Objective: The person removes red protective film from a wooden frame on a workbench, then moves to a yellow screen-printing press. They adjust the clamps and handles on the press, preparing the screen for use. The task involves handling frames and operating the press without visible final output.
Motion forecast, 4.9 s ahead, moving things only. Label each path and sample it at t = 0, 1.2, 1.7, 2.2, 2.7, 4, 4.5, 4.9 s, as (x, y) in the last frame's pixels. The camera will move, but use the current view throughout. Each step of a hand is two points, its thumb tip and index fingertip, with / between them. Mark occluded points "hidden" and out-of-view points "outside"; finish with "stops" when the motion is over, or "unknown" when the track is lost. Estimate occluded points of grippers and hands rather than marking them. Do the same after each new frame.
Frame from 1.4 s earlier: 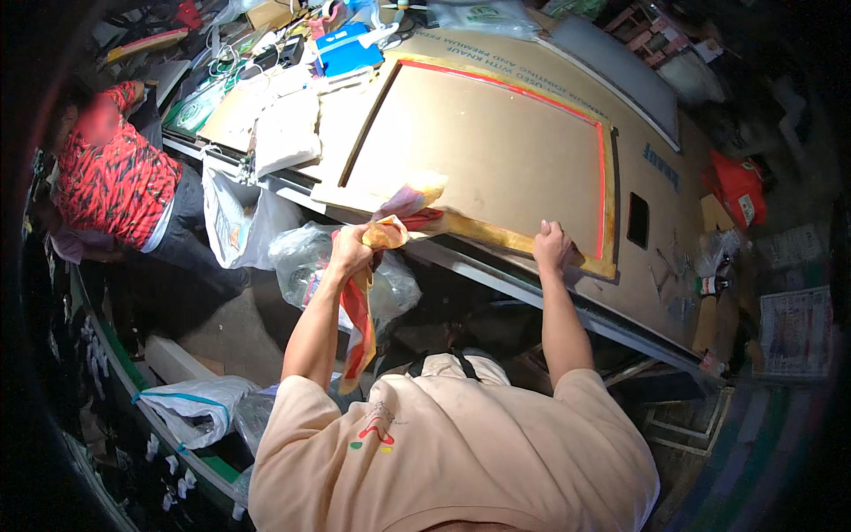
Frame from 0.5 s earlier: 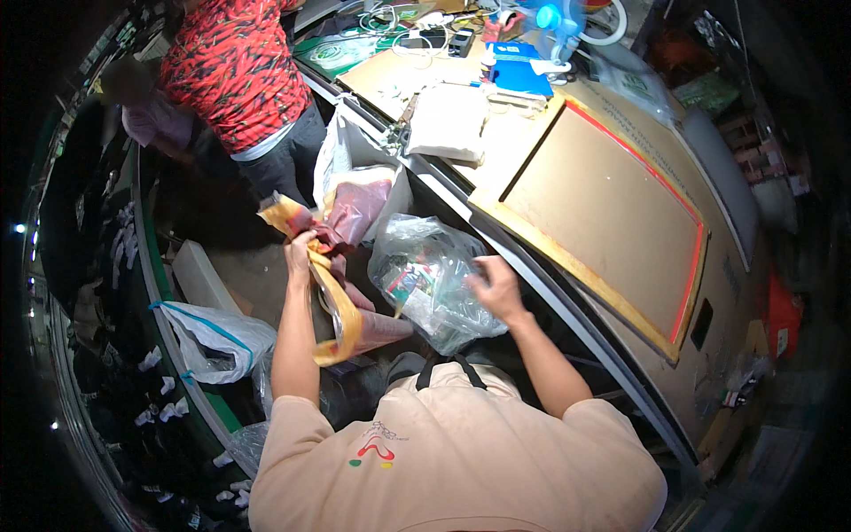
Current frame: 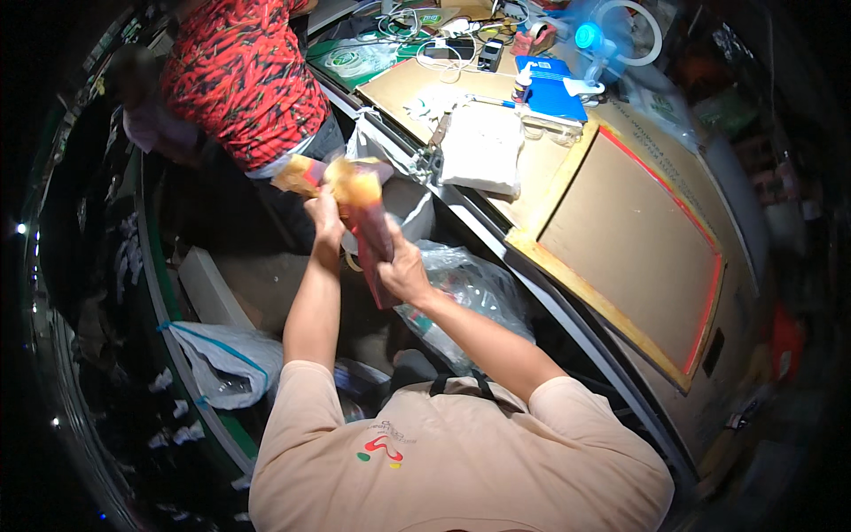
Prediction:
red and yellow crumpled film: (354, 199) (367, 199) (381, 203) (381, 203) (381, 203) hidden hidden hidden
wooden frame with red inner edges: (625, 246) (625, 246) (640, 256) (676, 292) (681, 331) (687, 454) (640, 487) (617, 481)
left hand: (331, 181)/(334, 181) (396, 216)/(396, 206) (511, 236)/(523, 223) (580, 298)/(583, 278) (627, 338)/(628, 324) (625, 435)/(631, 426) (592, 431)/(605, 425) (625, 447)/(631, 448)
right hand: (373, 255)/(386, 211) (439, 260)/(436, 260) (514, 342)/(511, 340) (605, 360)/(593, 350) (650, 400)/(654, 400) (739, 516)/(742, 497) (693, 523)/(694, 517) (643, 496)/(641, 490)

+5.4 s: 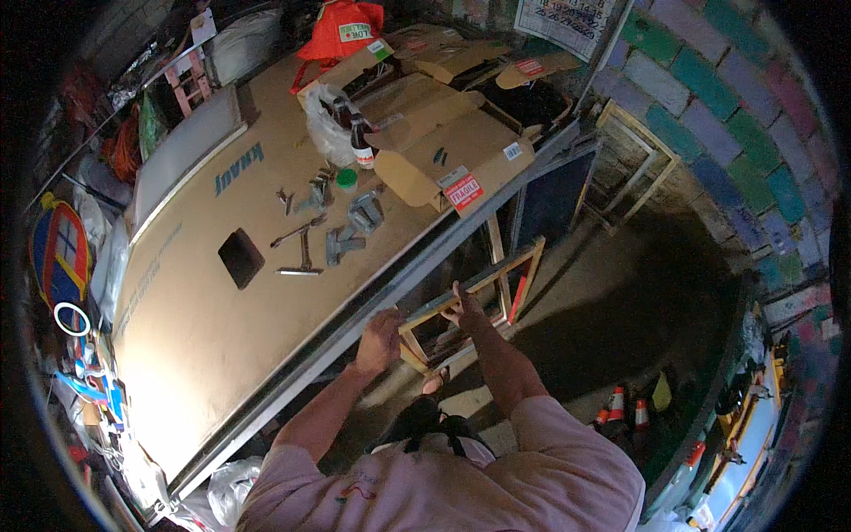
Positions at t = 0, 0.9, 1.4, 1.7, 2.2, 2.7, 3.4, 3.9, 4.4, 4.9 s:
wooden frame with red inner edges: (472, 309) (471, 289) (471, 289) (471, 289) (471, 289) hidden hidden hidden hidden hidden
left hand: (392, 333)/(401, 321) (471, 334)/(471, 326) (627, 430)/(629, 423) (642, 464)/(645, 460) (681, 462)/(684, 461) (735, 439)/(736, 439) (722, 457)/(727, 456) (716, 481)/(709, 485) (747, 438)/(743, 440) (753, 435)/(751, 436)
right hand: (454, 286)/(452, 286) (512, 335)/(505, 334) (663, 426)/(650, 430) (661, 481)/(659, 483) (665, 497)/(665, 498) (702, 495)/(701, 497) unknown

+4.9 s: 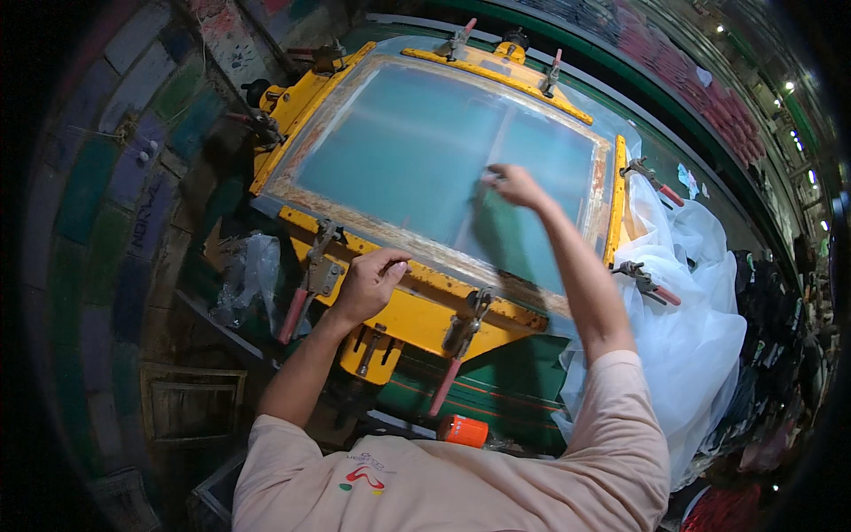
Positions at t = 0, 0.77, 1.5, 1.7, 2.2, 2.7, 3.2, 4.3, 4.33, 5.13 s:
left hand: (404, 262)/(408, 255) (270, 237)/(274, 232) (376, 191)/(385, 169) (387, 187)/(398, 164) (363, 199)/(376, 178) (252, 213)/(262, 210) (242, 226)/(250, 222) (358, 231)/(368, 226) (367, 231)/(377, 225) (535, 231)/(537, 201)
right hand: (481, 183)/(485, 174) (381, 157)/(403, 140) (427, 206)/(441, 197) (442, 214)/(464, 201) (421, 194)/(449, 177) (469, 182)/(487, 177) (304, 188)/(307, 165) (464, 339)/(463, 325) (475, 340)/(473, 327) (516, 393)/(516, 386)

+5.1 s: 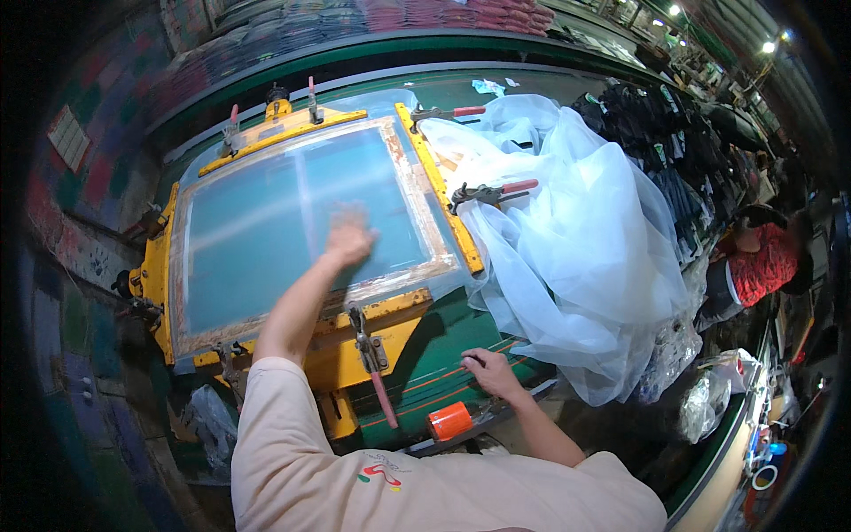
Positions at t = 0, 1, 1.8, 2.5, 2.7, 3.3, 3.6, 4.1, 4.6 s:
black tension knob: (346, 458) (346, 458) (346, 458) (346, 458) (346, 458) (349, 454) (357, 448) (359, 446) (343, 451)
left hand: (378, 232)/(364, 208) (459, 340)/(473, 315) (402, 378)/(402, 360) (347, 411)/(339, 398) (280, 406)/(270, 391) (273, 395)/(255, 378) stops
right hand: (467, 360)/(465, 355) (440, 370)/(436, 366) (457, 348)/(453, 342) (422, 391)/(426, 391) (379, 444)/(390, 447) (359, 453)/(352, 444) (346, 455)/(366, 426) (375, 453)/(364, 449) (367, 450)/(375, 435)

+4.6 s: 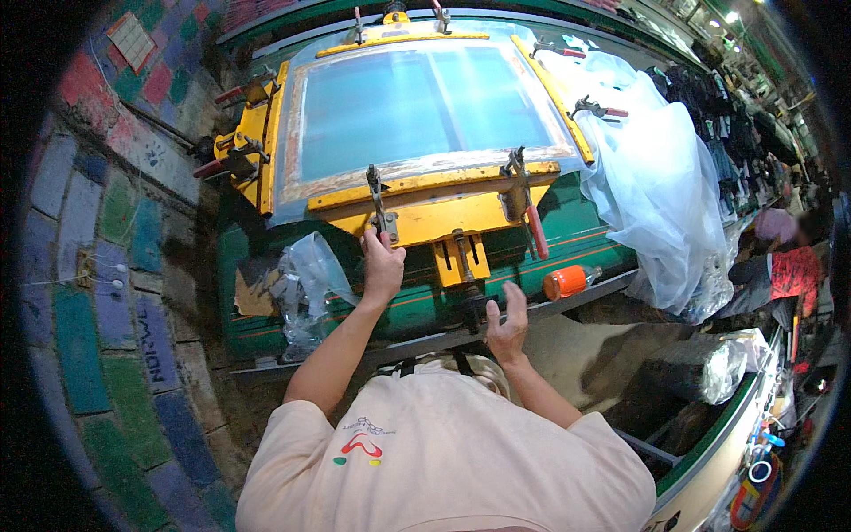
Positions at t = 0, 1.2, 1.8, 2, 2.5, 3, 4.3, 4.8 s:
left hand: (399, 247)/(381, 231) (408, 242)/(385, 229) (400, 242)/(380, 229) (401, 235)/(383, 229) (277, 311)/(281, 305) (208, 343)/(214, 338) (216, 149)/(218, 146) (220, 165)/(222, 175)
right hand: (491, 305)/(505, 286) (443, 317)/(433, 305) (441, 330)/(432, 320) (431, 325)/(421, 314) (325, 345)/(312, 335) (240, 292)/(244, 281) (254, 251)/(264, 264) (264, 254)/(273, 269)

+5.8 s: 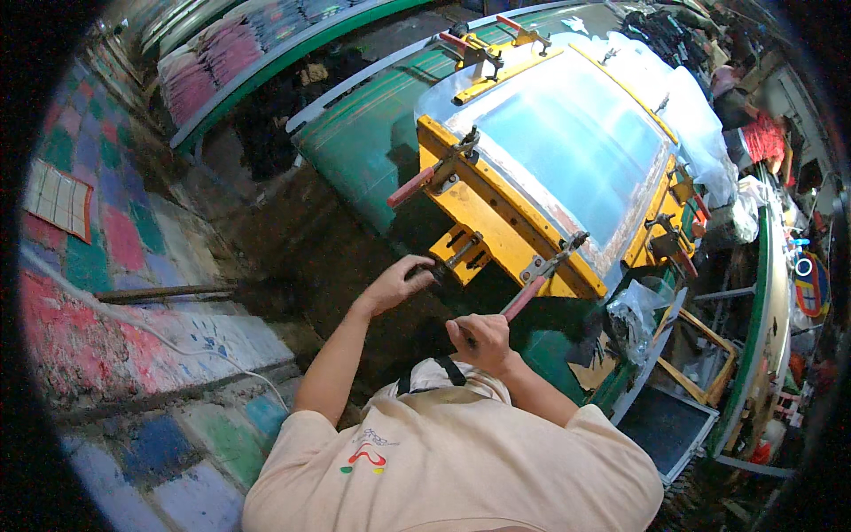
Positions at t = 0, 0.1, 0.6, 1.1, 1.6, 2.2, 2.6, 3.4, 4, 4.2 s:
black tension knob: (459, 29) (459, 29) (459, 29) (459, 29) (459, 29) (459, 29) (459, 29) (459, 29) (463, 52) (463, 69)
left hand: (418, 269)/(421, 260) (417, 270)/(416, 258) (372, 260)/(369, 255) (344, 210)/(348, 207) (305, 144)/(314, 145) (306, 89)/(312, 93) (354, 71)/(359, 76) (461, 36)/(466, 31) (473, 52)/(471, 62) (465, 70)/(463, 74)
right hand: (450, 325)/(460, 328) (448, 316)/(458, 319) (396, 262)/(402, 264) (323, 202)/(328, 202) (321, 134)/(326, 135) (373, 104)/(378, 109) (376, 106)/(380, 114) (417, 94)/(410, 102) stops

